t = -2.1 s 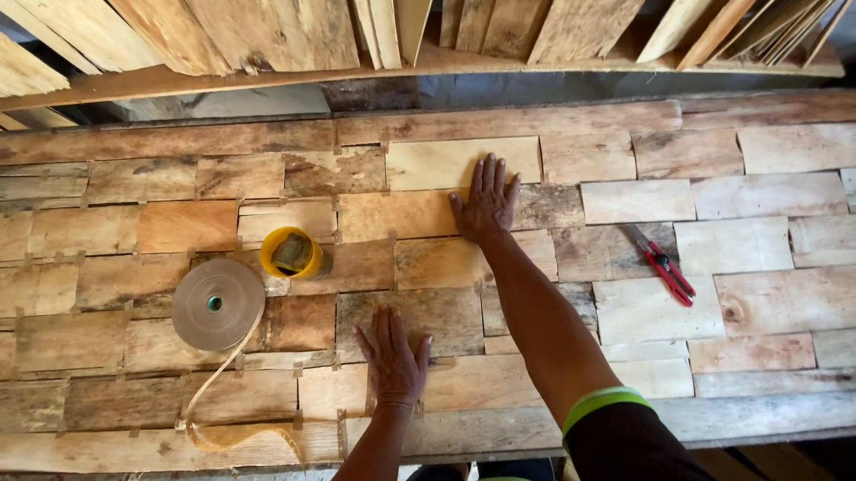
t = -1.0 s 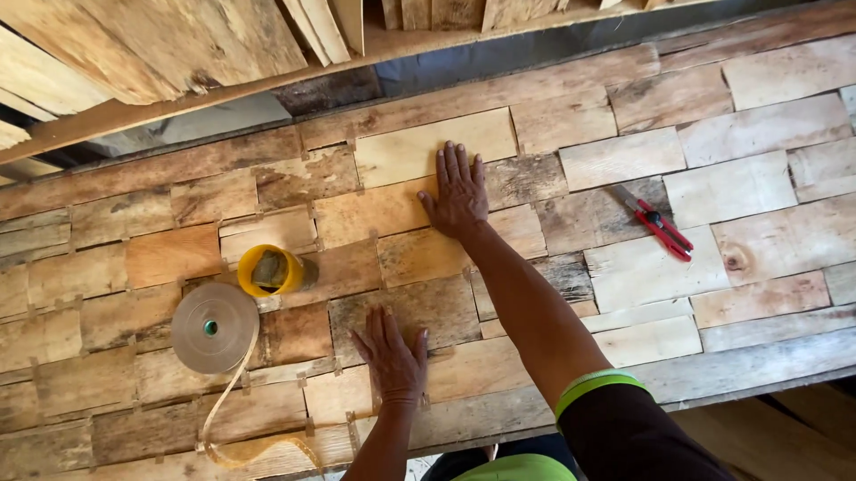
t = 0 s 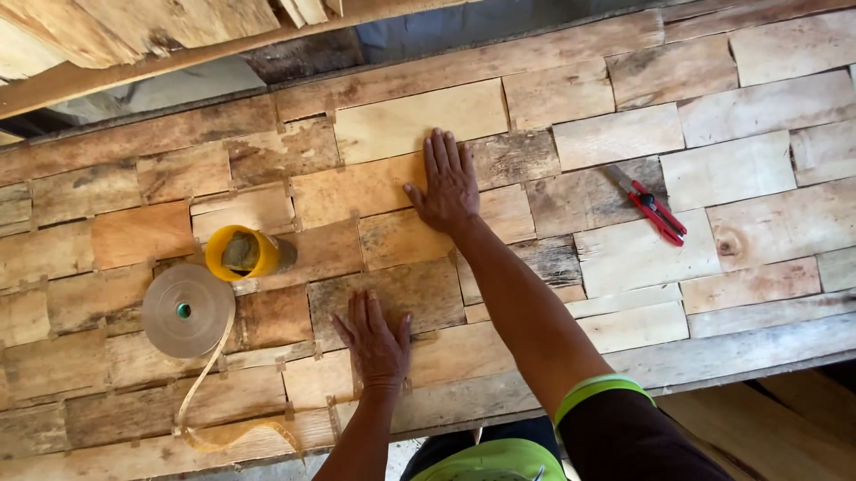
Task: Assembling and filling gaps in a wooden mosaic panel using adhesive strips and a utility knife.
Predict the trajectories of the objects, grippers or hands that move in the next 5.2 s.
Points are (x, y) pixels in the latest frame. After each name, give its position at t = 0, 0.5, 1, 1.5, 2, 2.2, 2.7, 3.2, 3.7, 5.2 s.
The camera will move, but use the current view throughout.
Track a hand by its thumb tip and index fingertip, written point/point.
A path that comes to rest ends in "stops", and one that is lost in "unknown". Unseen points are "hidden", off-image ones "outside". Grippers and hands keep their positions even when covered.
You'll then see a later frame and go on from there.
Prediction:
right hand: (407, 181)/(431, 136) (412, 223)/(438, 177) (435, 251)/(446, 219) (474, 154)/(476, 151) (426, 412)/(442, 411) (427, 454)/(415, 429) (426, 301)/(447, 251) (428, 292)/(447, 242) (483, 215)/(516, 174) (480, 195)/(511, 152)

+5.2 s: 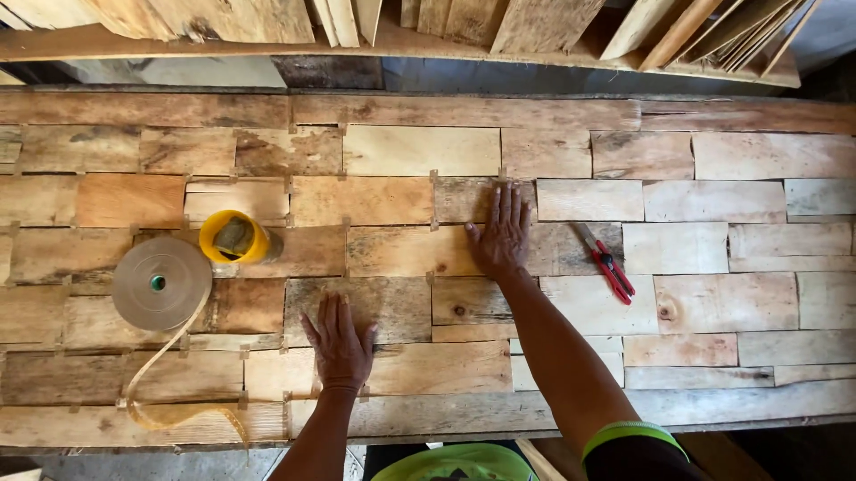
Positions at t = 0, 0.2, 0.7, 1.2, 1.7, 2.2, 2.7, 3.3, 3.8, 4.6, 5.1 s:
short brown adhesive tape strip: hidden hidden (306, 293) (243, 377) (324, 396) (348, 385) (370, 336) (366, 327) (360, 330) (361, 331) (366, 333)
left hand: (374, 323)/(343, 295) (374, 321)/(344, 294) (334, 325)/(308, 294) (228, 372)/(230, 362) (325, 404)/(325, 400) (352, 387)/(352, 388) (372, 327)/(378, 339) (367, 324)/(371, 338) (361, 324)/(364, 352) (363, 318)/(362, 357) (371, 318)/(370, 332)
right hand: (466, 221)/(499, 188) (468, 224)/(501, 194) (431, 304)/(453, 268) (370, 373)/(367, 345) (328, 388)/(318, 371) (350, 385)/(353, 380) (366, 325)/(366, 322) (359, 322)/(366, 312) (358, 324)/(368, 300) (356, 324)/(363, 305) (363, 323)/(364, 299)

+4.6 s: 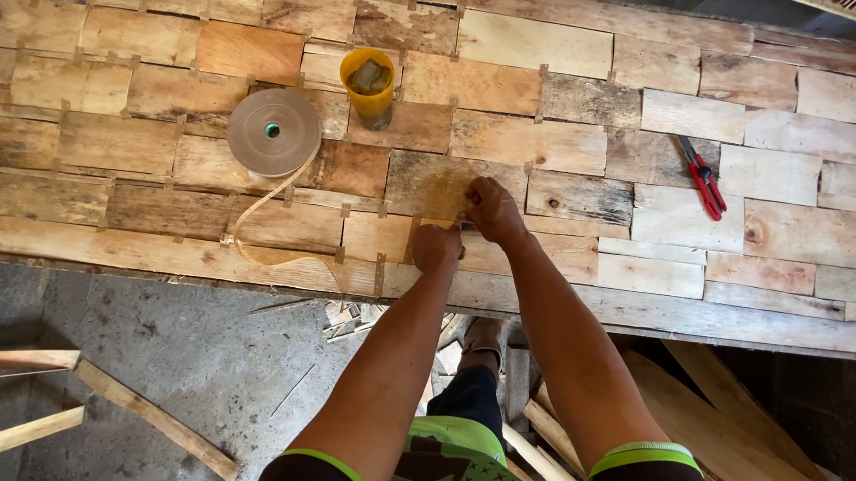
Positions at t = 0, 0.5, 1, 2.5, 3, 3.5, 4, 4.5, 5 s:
red utility knife: (702, 178) (702, 178) (702, 178) (570, 228) (498, 231) (491, 233) (544, 230) (541, 239) (535, 226)
short brown adhesive tape strip: (461, 223) (461, 230) (458, 228) (467, 235) (460, 232) (460, 231) (445, 235) (397, 262) (431, 253)
left hand: (464, 212)/(455, 251) (464, 220)/(460, 234) (456, 218)/(457, 228) (464, 219)/(467, 225) (457, 214)/(459, 219) (459, 214)/(461, 219) (442, 214)/(445, 220) (393, 241)/(397, 247) (422, 235)/(430, 242)
right hand: (459, 215)/(470, 195) (464, 216)/(471, 191) (469, 215)/(468, 191) (566, 231)/(565, 225) (506, 241)/(507, 235) (494, 242)/(499, 235) (541, 247)/(564, 226) (438, 248)/(456, 209) (531, 238)/(551, 216)

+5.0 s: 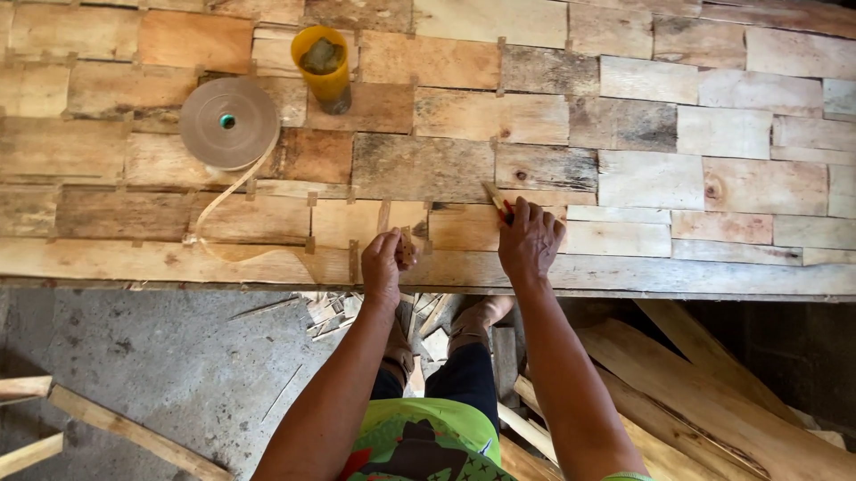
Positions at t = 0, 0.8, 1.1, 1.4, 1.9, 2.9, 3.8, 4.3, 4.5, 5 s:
red utility knife: (506, 210) (639, 173) (650, 183) stops
short brown adhesive tape strip: (407, 247) (493, 222) (493, 220) (490, 223) (490, 223) (508, 204) stops
left hand: (396, 230)/(404, 236) (498, 217)/(495, 217) (500, 219)/(498, 218) (497, 218)/(495, 218) (495, 219)/(494, 218) (516, 205)/(514, 205) (504, 193)/(508, 207) (507, 191)/(511, 209) stops
right hand: (503, 222)/(520, 199) (630, 179)/(642, 179) (571, 188)/(575, 180) (519, 204)/(523, 191) (513, 199)/(518, 191) (514, 196)/(513, 194) (507, 181)/(509, 180) (507, 185)/(511, 182) (509, 183)/(521, 161) (501, 194)/(521, 162)

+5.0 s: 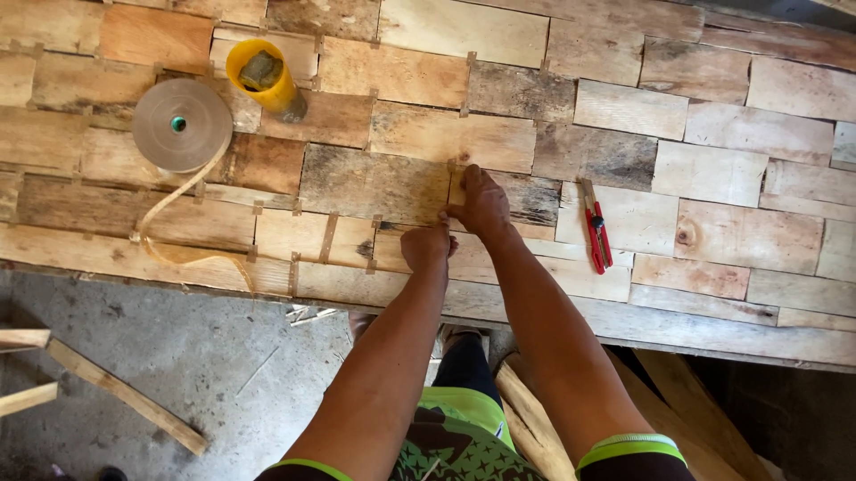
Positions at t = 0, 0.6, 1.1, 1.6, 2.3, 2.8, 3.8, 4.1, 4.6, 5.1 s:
short brown adhesive tape strip: (444, 218) (443, 226) (444, 229) (442, 229) (440, 226) (441, 225) hidden hidden (431, 231) (431, 231)
left hand: (445, 211)/(447, 235) (443, 229)/(443, 248) (444, 239)/(440, 255) (442, 258)/(428, 244) (440, 273)/(431, 241) (436, 273)/(435, 251) (333, 303)/(318, 285) (333, 265)/(297, 232) (324, 254)/(304, 238) (325, 207)/(323, 210)
right hand: (441, 212)/(465, 182) (439, 214)/(465, 186) (442, 218)/(466, 190) (438, 218)/(464, 190) (440, 213)/(462, 191) (439, 210)/(466, 191) (467, 164)/(458, 165) (439, 172)/(438, 174) (383, 277)/(386, 267) (343, 279)/(347, 256)

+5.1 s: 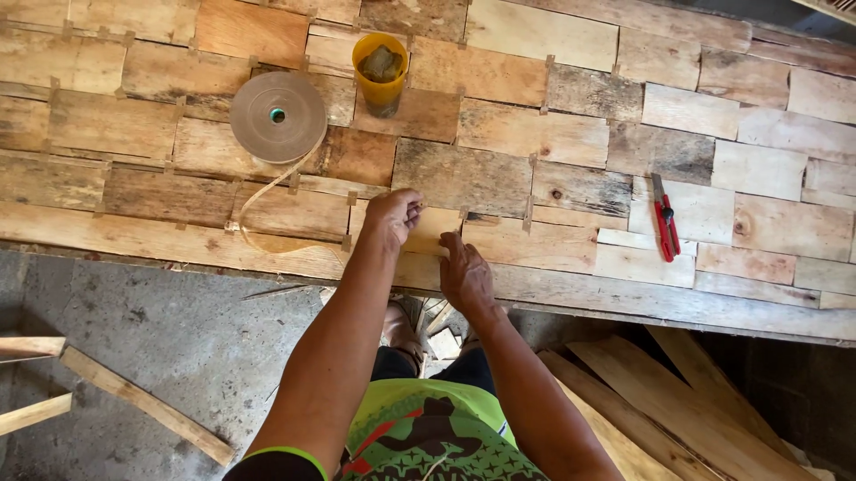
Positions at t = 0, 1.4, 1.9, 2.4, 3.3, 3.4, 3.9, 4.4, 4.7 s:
long brown adhesive tape strip: (416, 214) (475, 244) (445, 208) (362, 119) (386, 83) (392, 77) (352, 94) (368, 103) (387, 50)
left hand: (421, 194)/(418, 196) (457, 262)/(447, 217) (424, 229)/(412, 202) (325, 136)/(286, 116) (387, 114)/(377, 103) (388, 115)/(381, 100) (325, 35)/(374, 65) (386, 111)/(388, 91) (385, 109)/(384, 92)
right hand: (442, 260)/(445, 238) (499, 205)/(469, 215) (461, 186)/(466, 170) (392, 99)/(406, 89) (392, 75)/(395, 53) (420, 44)/(416, 42) (376, 70)/(382, 48) (380, 85)/(377, 61) (416, 19)/(413, 2)

